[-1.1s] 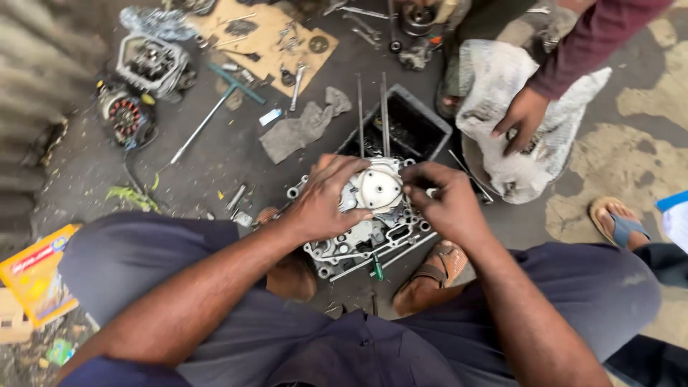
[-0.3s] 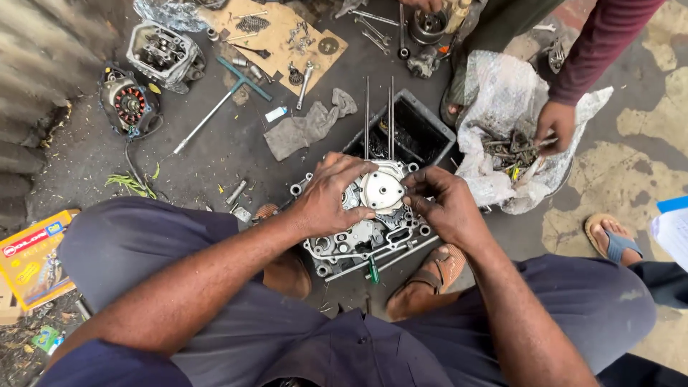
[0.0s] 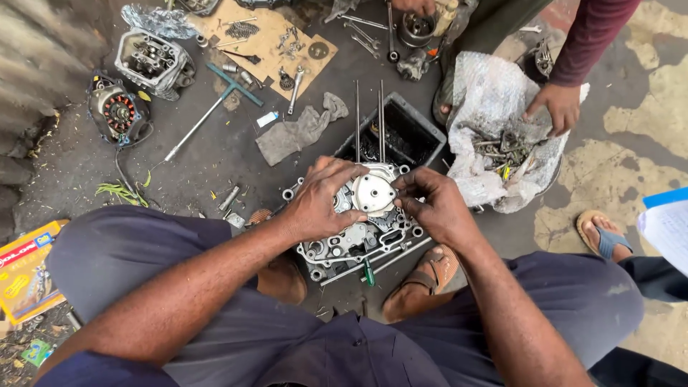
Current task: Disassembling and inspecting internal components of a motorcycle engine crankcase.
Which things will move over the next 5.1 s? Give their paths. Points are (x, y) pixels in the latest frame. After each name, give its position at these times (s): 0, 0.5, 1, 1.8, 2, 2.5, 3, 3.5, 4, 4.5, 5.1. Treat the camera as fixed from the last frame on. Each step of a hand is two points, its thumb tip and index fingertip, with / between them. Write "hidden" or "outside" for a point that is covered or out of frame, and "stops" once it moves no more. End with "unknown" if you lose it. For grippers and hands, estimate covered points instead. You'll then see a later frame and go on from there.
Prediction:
white round oil pump cover: (374, 193) (373, 194) (377, 202) (374, 206) stops
left hand: (361, 222)/(365, 172) (363, 223)/(364, 174) (367, 231)/(362, 179) (363, 232)/(366, 185) stops
right hand: (396, 204)/(395, 188) (394, 204)/(393, 190) (402, 210)/(405, 199) (399, 219)/(393, 201) stops

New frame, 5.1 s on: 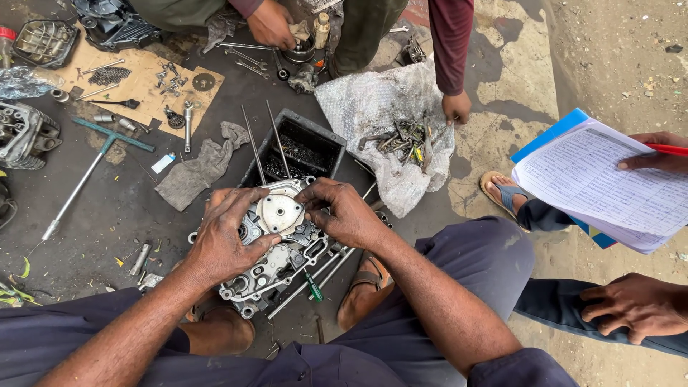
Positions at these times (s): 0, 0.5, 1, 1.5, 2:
left hand: (277, 243)/(266, 193) (278, 243)/(265, 194) (279, 242)/(265, 193) (277, 245)/(262, 195) (268, 240)/(249, 185)

